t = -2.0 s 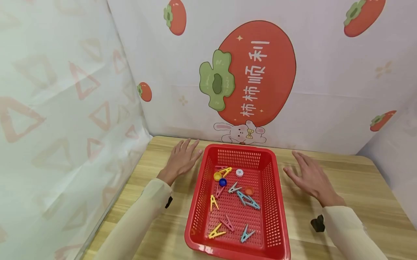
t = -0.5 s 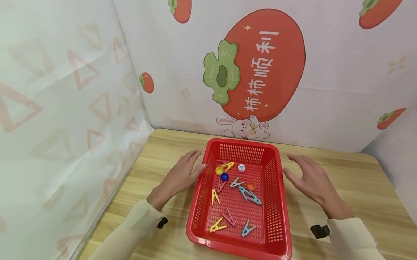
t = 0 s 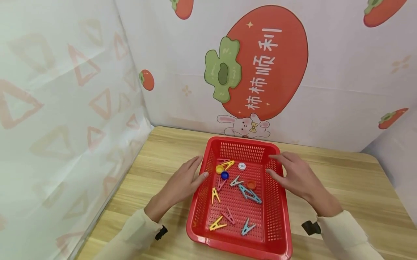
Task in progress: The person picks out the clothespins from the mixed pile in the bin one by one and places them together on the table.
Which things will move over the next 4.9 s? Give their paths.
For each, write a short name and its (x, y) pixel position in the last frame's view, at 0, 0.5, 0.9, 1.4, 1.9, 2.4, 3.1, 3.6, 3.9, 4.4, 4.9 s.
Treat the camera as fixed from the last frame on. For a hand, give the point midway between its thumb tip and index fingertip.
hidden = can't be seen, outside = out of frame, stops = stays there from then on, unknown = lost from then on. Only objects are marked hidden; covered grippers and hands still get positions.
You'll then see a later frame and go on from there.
gray clothespin: (236, 181) (236, 181) (236, 181) (236, 181) (236, 182) (235, 181) (231, 175) (239, 164) (247, 161) (263, 158) (285, 160)
left hand: (205, 166) (207, 172) stops
right hand: (270, 166) (252, 170) (241, 174) (234, 175) (234, 178) (235, 182) (233, 178) (243, 168) (252, 166) (267, 164) (288, 167)

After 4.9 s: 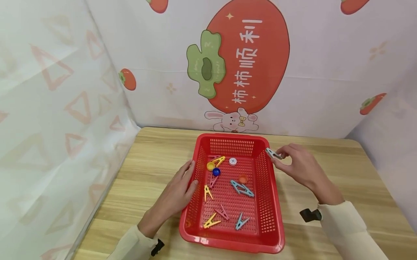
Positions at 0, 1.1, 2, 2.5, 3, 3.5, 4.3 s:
gray clothespin: (272, 154) (295, 170) (294, 177) (294, 178) (293, 174) (293, 174) hidden
right hand: (276, 160) (299, 175) (297, 183) (297, 182) (294, 173) (283, 163) (246, 163)

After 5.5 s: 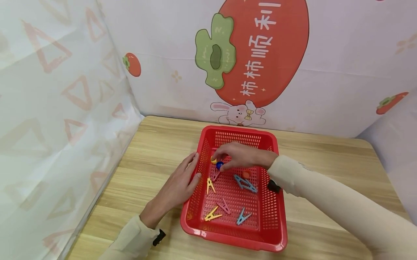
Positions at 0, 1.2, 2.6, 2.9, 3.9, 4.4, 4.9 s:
pink clothespin: (216, 174) (215, 174) (227, 166) (234, 160) (285, 156) (302, 162) (315, 169)
right hand: (215, 166) (215, 174) (228, 168) (240, 163) (290, 160) (307, 167) (319, 176)

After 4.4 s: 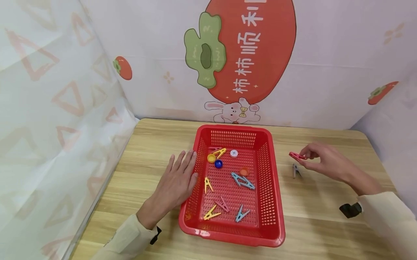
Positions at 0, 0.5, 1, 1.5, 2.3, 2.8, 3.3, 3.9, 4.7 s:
pink clothespin: (297, 157) (311, 163) (314, 169) (312, 171) stops
right hand: (302, 162) (314, 169) (318, 176) (316, 178) (314, 178) (315, 177) (312, 165) (292, 159) (259, 157)

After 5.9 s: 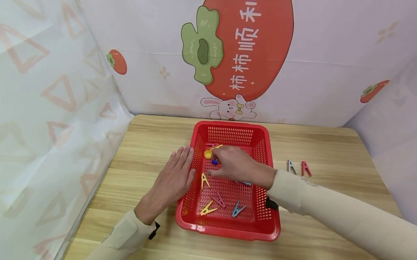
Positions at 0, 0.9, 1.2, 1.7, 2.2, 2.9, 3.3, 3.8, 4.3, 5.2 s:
yellow clothespin: (205, 181) (204, 179) (204, 178) (203, 178) (204, 177) (215, 168) (226, 163) (247, 154) (280, 150) (311, 155)
right hand: (209, 169) (203, 178) (204, 183) (202, 185) (204, 184) (216, 175) (227, 171) (249, 161) (280, 157) (316, 163)

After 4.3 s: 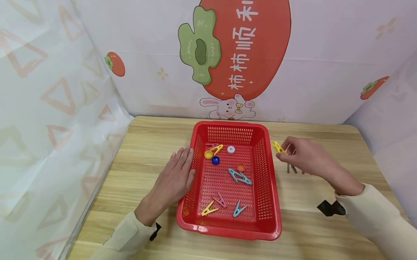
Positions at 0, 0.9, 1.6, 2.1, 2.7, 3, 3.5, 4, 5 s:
yellow clothespin: (280, 149) (311, 153) (322, 161) (322, 166) (320, 166) (319, 165) (319, 165) (316, 170) (316, 170)
right hand: (280, 156) (317, 161) (327, 168) (327, 173) (325, 173) (324, 173) (324, 173) (326, 168) (306, 156)

